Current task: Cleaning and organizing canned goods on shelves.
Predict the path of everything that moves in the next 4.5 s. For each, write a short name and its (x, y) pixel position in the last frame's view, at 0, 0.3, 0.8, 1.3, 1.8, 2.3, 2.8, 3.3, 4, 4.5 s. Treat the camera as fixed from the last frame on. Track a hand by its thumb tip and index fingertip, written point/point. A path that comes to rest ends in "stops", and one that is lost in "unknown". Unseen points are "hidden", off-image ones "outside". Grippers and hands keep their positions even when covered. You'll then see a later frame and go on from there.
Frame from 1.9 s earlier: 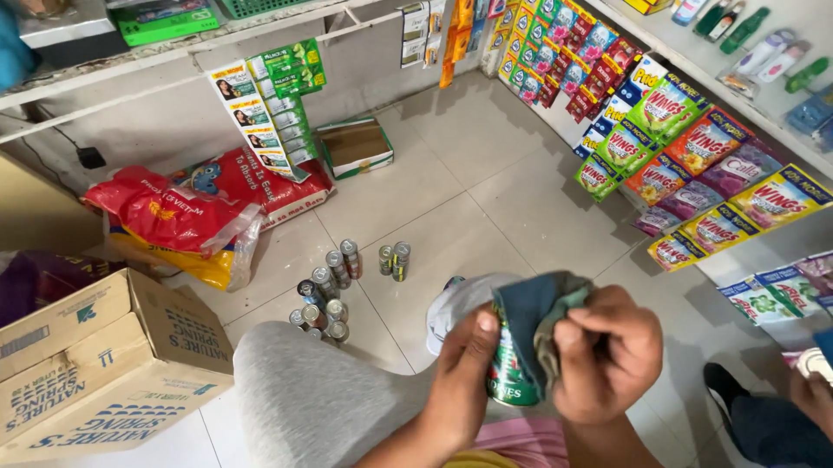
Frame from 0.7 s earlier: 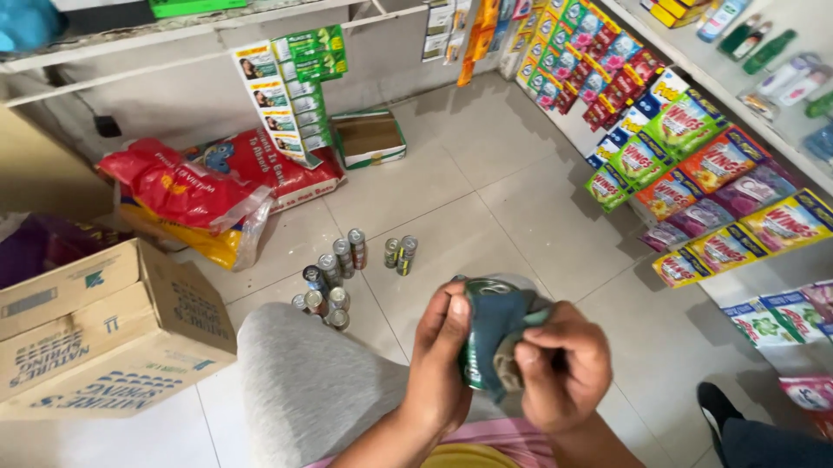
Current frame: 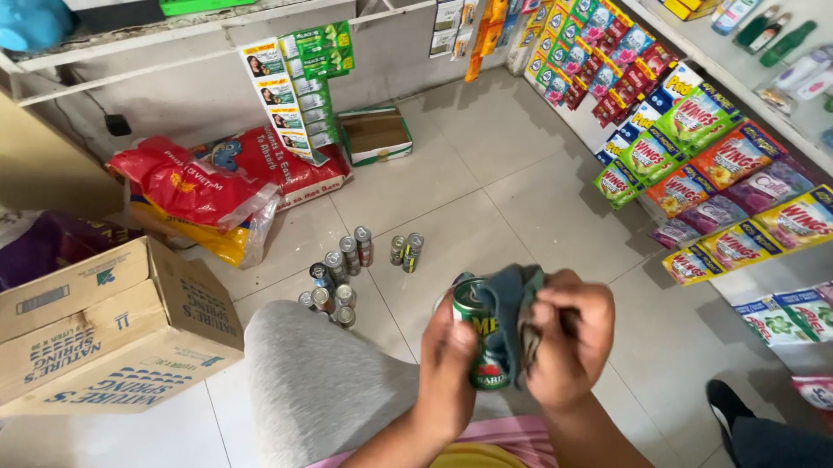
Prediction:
green Mega sardines can: (483, 333) (462, 318) (470, 328) (478, 333) (477, 344) (482, 345) (471, 325) (469, 336) (473, 334) (490, 347)
blue-gray cleaning cloth: (514, 316) (495, 340) (506, 334) (507, 321) (499, 316) (506, 315) (488, 350) (501, 337) (500, 322) (511, 297)
left hand: (462, 323)/(491, 291) (460, 309)/(464, 265) (478, 320)/(480, 286) (475, 312)/(494, 294) (438, 304)/(481, 284) (448, 299)/(487, 291) (452, 298)/(473, 280) (480, 316)/(469, 287) (476, 315)/(490, 288) (477, 317)/(488, 289)
right hand: (534, 312)/(547, 302) (517, 325)/(521, 317) (533, 325)/(535, 315) (534, 315)/(542, 306) (525, 310)/(531, 302) (533, 304)/(538, 296) (509, 351)/(515, 340) (522, 339)/(527, 334) (519, 331)/(531, 314) (517, 325)/(529, 281)

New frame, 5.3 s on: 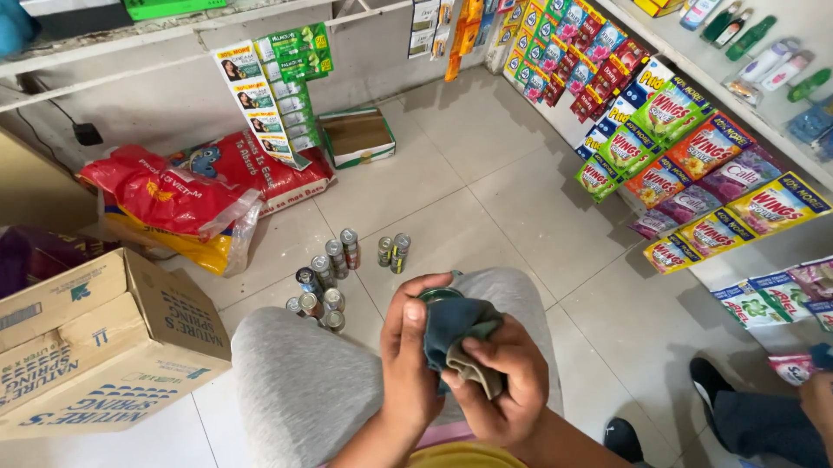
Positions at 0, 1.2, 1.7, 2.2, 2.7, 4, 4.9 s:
green Mega sardines can: (439, 325) (457, 340) (434, 328) (471, 351) (480, 341) (456, 330) (412, 330)
blue-gray cleaning cloth: (463, 339) (480, 311) (470, 317) (499, 294) (491, 285) (507, 280) (465, 284)
left hand: (412, 302)/(444, 284) (445, 322)/(455, 280) (435, 332)/(430, 283) (453, 330)/(467, 291) (538, 391)/(469, 278) (483, 354)/(463, 275) (384, 314)/(431, 272)
right hand: (457, 366)/(481, 341) (485, 341)/(505, 310) (481, 349)/(490, 317) (519, 309)/(512, 285) (520, 309)/(499, 286) (534, 271)/(520, 241) (515, 281)/(475, 259)

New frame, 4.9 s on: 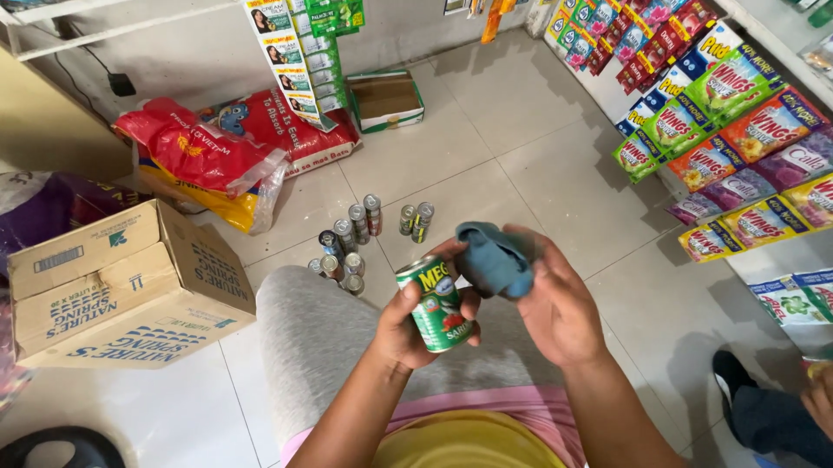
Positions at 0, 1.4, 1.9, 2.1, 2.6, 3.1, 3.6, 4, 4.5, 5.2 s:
green Mega sardines can: (435, 304) (464, 301) (463, 292) (449, 291) (448, 294) (453, 307) (435, 300) (427, 318) (438, 340) (428, 337)
blue-gray cleaning cloth: (495, 260) (495, 261) (487, 262) (479, 261) (464, 267) (465, 273) (487, 300) (478, 283) (519, 359) (495, 336)
left hand: (407, 286)/(458, 245) (480, 305)/(479, 266) (482, 287)/(480, 271) (470, 281)/(468, 268) (464, 318)/(471, 304) (472, 330)/(484, 316) (465, 304)/(457, 283) (454, 283)/(454, 271) (458, 353)/(490, 320) (446, 343)/(466, 306)
right hand: (550, 262)/(507, 234) (529, 286)/(514, 229) (514, 286)/(507, 230) (508, 279)/(494, 234) (494, 277)/(479, 235) (484, 285)/(477, 240) (495, 301)/(490, 254) (483, 291)/(473, 249) (552, 326)/(557, 275) (530, 317)/(511, 303)

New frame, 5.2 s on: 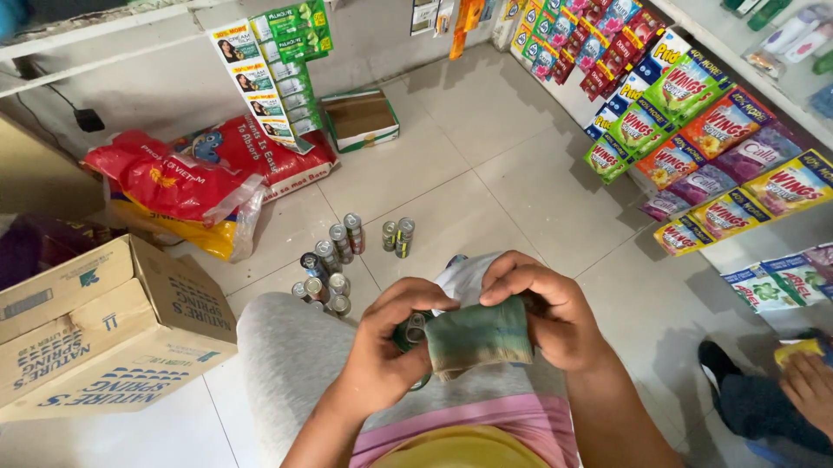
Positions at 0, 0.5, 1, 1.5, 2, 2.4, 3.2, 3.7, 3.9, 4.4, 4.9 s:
green Mega sardines can: (414, 344) (406, 346) (410, 359) (396, 319) (442, 328) (447, 328) (398, 319) (409, 305) (418, 310) (406, 335) (421, 343)
blue-gray cleaning cloth: (479, 338) (478, 345) (471, 326) (438, 269) (474, 275) (488, 275) (447, 325) (469, 321) (490, 294) (436, 332) (445, 331)
left hand: (432, 349)/(448, 311) (422, 356)/(452, 323) (451, 344)/(461, 315) (432, 300)/(421, 278) (478, 340)/(477, 300) (479, 347)/(487, 306) (419, 322)/(383, 271) (426, 304)/(406, 253) (449, 334)/(417, 267) (438, 339)/(422, 289) (452, 359)/(439, 306)
right hand: (512, 319)/(491, 305) (517, 319)/(506, 326) (520, 317)/(494, 329) (473, 303)/(458, 290) (498, 273)/(451, 259) (500, 275)/(477, 234) (414, 371)/(435, 293) (445, 345)/(451, 296) (485, 325)/(462, 281) (425, 362)/(433, 328) (435, 355)/(435, 328)

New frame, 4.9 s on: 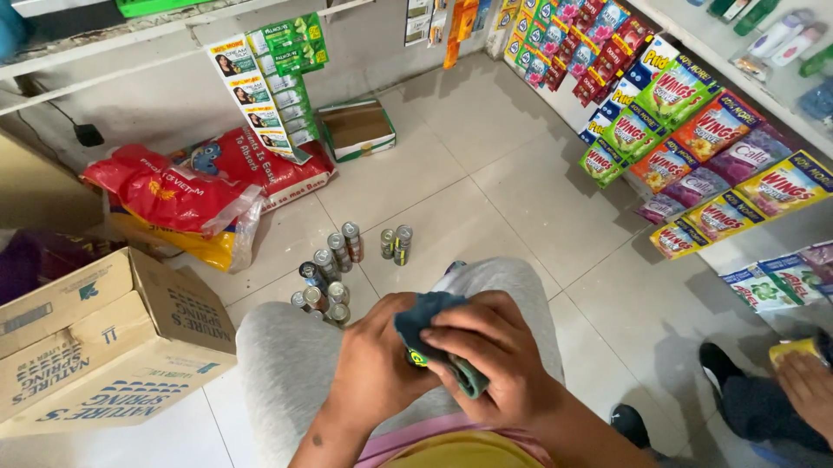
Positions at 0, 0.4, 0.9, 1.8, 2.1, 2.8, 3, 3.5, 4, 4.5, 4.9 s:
green Mega sardines can: (416, 350) (425, 346) (415, 344) (427, 338) (414, 344) (410, 342) (415, 337) (418, 326) (376, 195) (513, 20) outside
blue-gray cleaning cloth: (439, 337) (451, 324) (442, 331) (449, 316) (435, 344) (437, 343) (445, 313) (448, 302) (452, 165) (618, 58) outside
left hand: (448, 365)/(433, 312) (443, 362)/(427, 309) (439, 355)/(426, 305) (445, 352)/(423, 300) (440, 351)/(424, 306) (429, 350)/(412, 309) (429, 349)/(412, 309) (431, 338)/(416, 294) (404, 207)/(384, 177) outside/(509, 24) outside
right hand: (430, 360)/(429, 334) (450, 335)/(444, 319) (437, 342)/(430, 332) (447, 322)/(442, 315) (434, 360)/(428, 359) (427, 360)/(426, 353) (439, 327)/(439, 321) (444, 308)/(441, 301) (455, 160)/(449, 155) (598, 67)/(605, 51) outside

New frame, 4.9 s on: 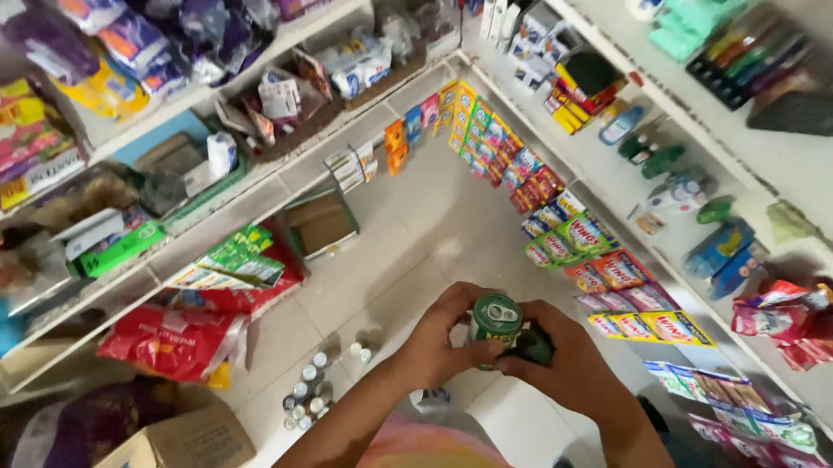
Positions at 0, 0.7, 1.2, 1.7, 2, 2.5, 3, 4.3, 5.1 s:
green Mega sardines can: (495, 325) (573, 95) outside outside outside outside outside outside outside
blue-gray cleaning cloth: (531, 346) (590, 125) outside outside outside outside outside outside outside
left hand: (497, 348)/(499, 297) (559, 110)/(581, 51) outside outside outside outside outside outside outside
right hand: (502, 368)/(510, 322) (553, 132)/(583, 94) outside outside outside outside outside outside outside

